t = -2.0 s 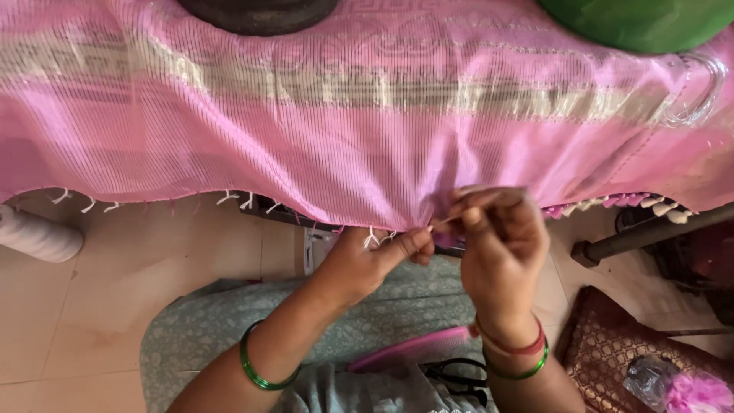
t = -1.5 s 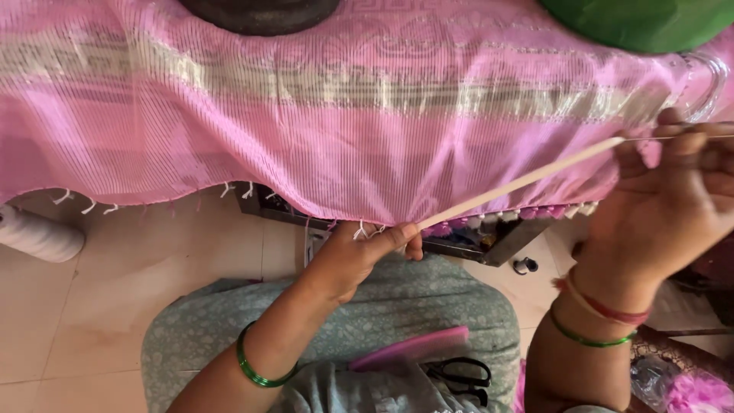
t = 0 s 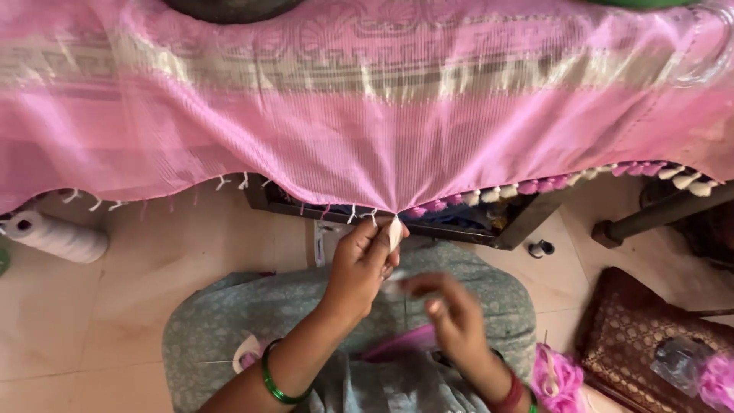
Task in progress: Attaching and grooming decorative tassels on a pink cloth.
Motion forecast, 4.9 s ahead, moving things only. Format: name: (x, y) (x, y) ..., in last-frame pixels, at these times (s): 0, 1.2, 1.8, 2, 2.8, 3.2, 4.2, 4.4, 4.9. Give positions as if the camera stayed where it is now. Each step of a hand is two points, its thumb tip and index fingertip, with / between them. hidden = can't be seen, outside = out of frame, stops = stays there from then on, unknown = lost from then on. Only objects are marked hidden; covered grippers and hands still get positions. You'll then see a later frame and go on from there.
pink cloth with silver border: (373, 101) (387, 106) (377, 97) (385, 98) (386, 104) (391, 103) (390, 107) (394, 106) (364, 101)
cream thread bundle: (395, 234) (382, 229) (386, 242) (390, 231) (401, 233) (414, 224) (413, 245) (418, 235) (398, 227)
pink plastic comb: (407, 342) (416, 327) (468, 248) (460, 236) (405, 346) stops
left hand: (394, 228)/(406, 234) (400, 199)/(408, 202) (396, 206)/(406, 217) (402, 206)/(402, 227) (398, 240)/(398, 234) (408, 223)/(420, 219) (405, 221)/(410, 219) (408, 221)/(416, 223) (389, 203)/(406, 211)
right hand: (428, 295)/(411, 284) (418, 337)/(405, 323) (453, 245)/(434, 240) (449, 240)/(433, 232) (406, 212)/(399, 226) (415, 232)/(402, 240) (584, 195)/(588, 194) (416, 273)/(416, 263) (646, 257)/(632, 274)

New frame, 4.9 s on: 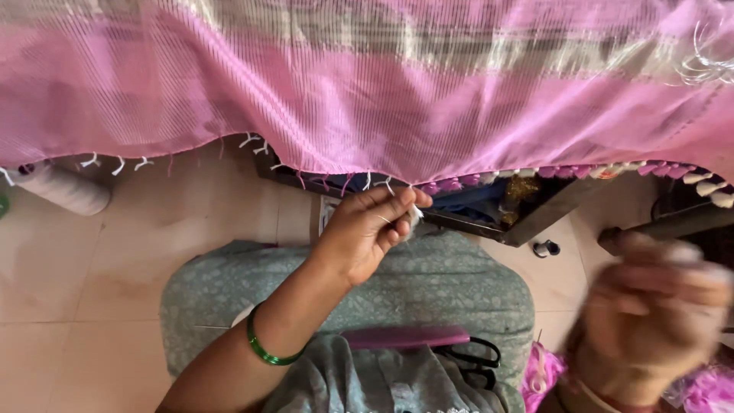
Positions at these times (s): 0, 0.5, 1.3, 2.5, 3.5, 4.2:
cream thread bundle: (412, 220) (414, 235) (411, 218) (406, 212) (397, 218) (392, 209)
thin silver binding thread: hidden (392, 307) (424, 236) (410, 202) hidden hidden
left hand: (404, 194)/(421, 203) (410, 206)/(422, 212) (412, 198)/(421, 206) (402, 211)/(399, 204) (401, 214)/(392, 207) (396, 213)/(392, 208)
right hand: (679, 279)/(661, 296) (407, 261)/(406, 220) (442, 265)/(441, 253) (408, 189)/(401, 177) (402, 192)/(398, 185) (397, 188)/(379, 181)

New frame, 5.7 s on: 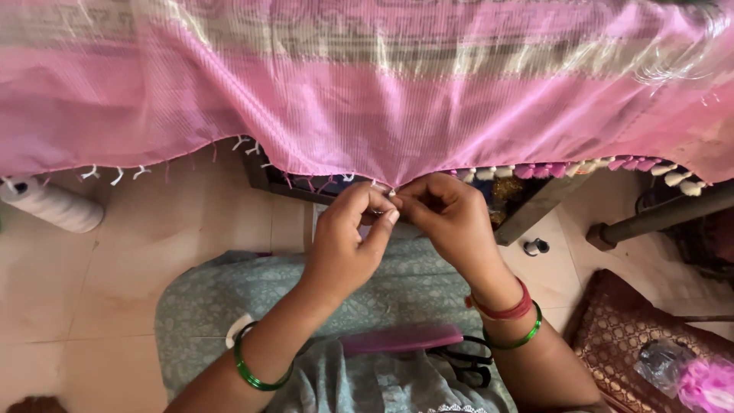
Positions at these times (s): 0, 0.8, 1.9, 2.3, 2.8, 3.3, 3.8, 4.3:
cream thread bundle: (390, 203) (390, 242) (395, 211) (390, 241) (391, 210) (391, 209) (378, 241) hidden
left hand: (395, 214)/(388, 209) (386, 209)/(386, 207) (404, 228)/(396, 217) (379, 207)/(379, 197) (378, 191)/(372, 196) (393, 213)/(391, 206) (375, 206)/(374, 203) (374, 208)/(369, 205)
right hand: (401, 203)/(401, 198) (404, 211)/(389, 195) (408, 214)/(407, 209) (417, 208)/(411, 201) (429, 206)/(410, 194) (409, 198)/(407, 188) (392, 199)/(386, 186) (388, 206)/(379, 194)

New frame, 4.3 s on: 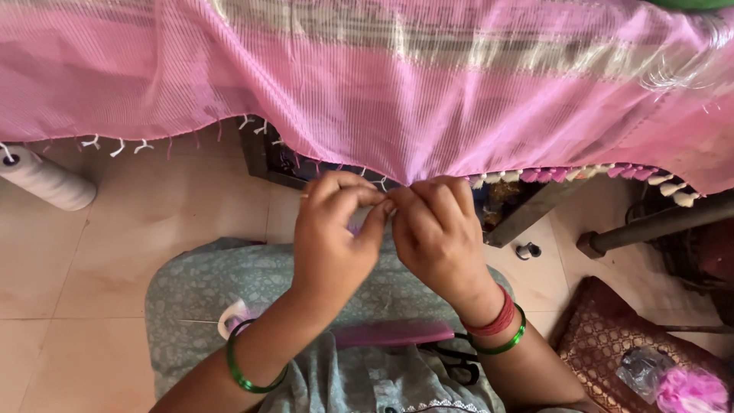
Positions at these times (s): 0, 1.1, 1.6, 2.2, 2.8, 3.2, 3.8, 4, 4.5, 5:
pink cloth with silver border: (390, 78) (393, 77) (384, 84) (390, 142) (415, 130) (393, 91) (374, 70) (377, 69) (383, 60) (385, 58)
cream thread bundle: hidden (402, 230) (389, 221) (381, 198) (401, 188) (383, 209) (373, 192) (382, 185) (381, 200) (387, 191)
black-handled scissors: (450, 357) (450, 357) (450, 357) (450, 357) (530, 354) (483, 291) (471, 268) (499, 258) (478, 217) (454, 196)
thin silver binding thread: hidden (420, 202) (395, 202) hidden hidden hidden hidden hidden hidden hidden
left hand: (388, 205)/(383, 202) (396, 206)/(390, 200) (377, 190)/(367, 197) (375, 202)/(377, 196) (395, 189)/(391, 187) (382, 174)/(377, 177) (363, 165)/(361, 159) (392, 157)/(395, 158) (391, 177)/(399, 180) (392, 177)/(400, 182)
right hand: (403, 204)/(397, 191) (431, 206)/(435, 200) (421, 206)/(428, 210) (432, 301)/(431, 298) (562, 393)/(551, 372) (487, 349)/(495, 339) (480, 321)/(493, 311) (508, 315)/(526, 304) (491, 269)/(510, 237) (473, 240)/(490, 209)

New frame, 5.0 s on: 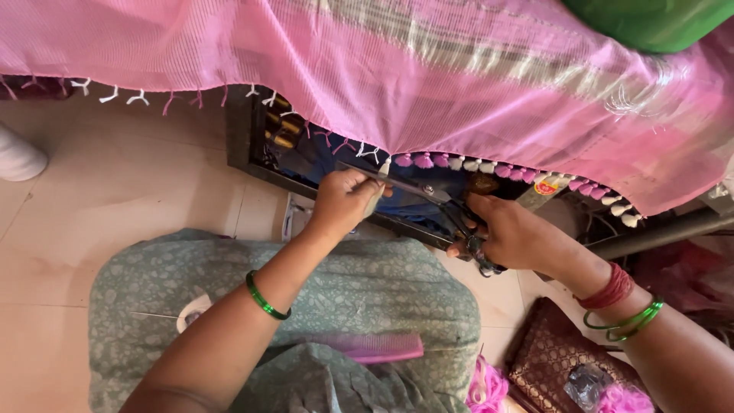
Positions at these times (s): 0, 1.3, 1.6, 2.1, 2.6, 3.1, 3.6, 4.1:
pink cloth with silver border: (384, 69) (384, 107) (384, 107) (384, 107) (384, 107) (384, 107) (384, 107) (392, 105)
cream thread bundle: (374, 195) (300, 298) (341, 247) (384, 266) (427, 248) (382, 266) (476, 270) (435, 268)
black-handled scissors: (442, 202) hidden (423, 311) stops
thin metal needle: hidden hidden (429, 232) (463, 228) (510, 222) hidden hidden hidden
left hand: (380, 182)/(388, 188) (287, 306)/(297, 309) (307, 251)/(311, 238) (369, 273)/(369, 248) (337, 278)/(329, 275) (387, 284)/(384, 278) (367, 222)/(360, 206) (391, 196)/(388, 184)
right hand: (454, 246)/(472, 219) (327, 280)/(314, 270) (390, 235)/(379, 221) (393, 256)/(393, 251) (507, 221)/(505, 217) (401, 253)/(403, 250) (507, 241)/(510, 236) (448, 240)/(450, 234)

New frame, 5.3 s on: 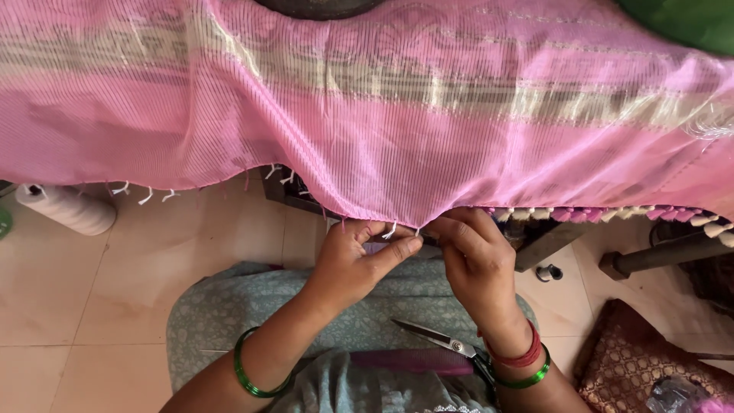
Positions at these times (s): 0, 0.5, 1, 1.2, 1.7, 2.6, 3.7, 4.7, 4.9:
cream thread bundle: hidden hidden (428, 242) (427, 241) (426, 253) (410, 269) (411, 266) (477, 217) (480, 218)
thin metal needle: hidden hidden hidden hidden hidden (456, 237) (461, 226) (640, 193) (643, 190)
left hand: (414, 244)/(417, 237) (416, 246)/(418, 240) (416, 246)/(418, 239) (415, 246)/(420, 240) (416, 248)/(417, 242) (431, 240)/(446, 236) (425, 226)/(436, 232) (428, 237)/(439, 244) (420, 247)/(430, 253)
right hand: (449, 236)/(434, 220) (445, 234)/(432, 221) (445, 233)/(435, 220) (445, 234)/(434, 222) (438, 237)/(433, 229) (472, 234)/(474, 226) (474, 224)/(478, 225) (612, 178)/(618, 192) (634, 179)/(646, 194)

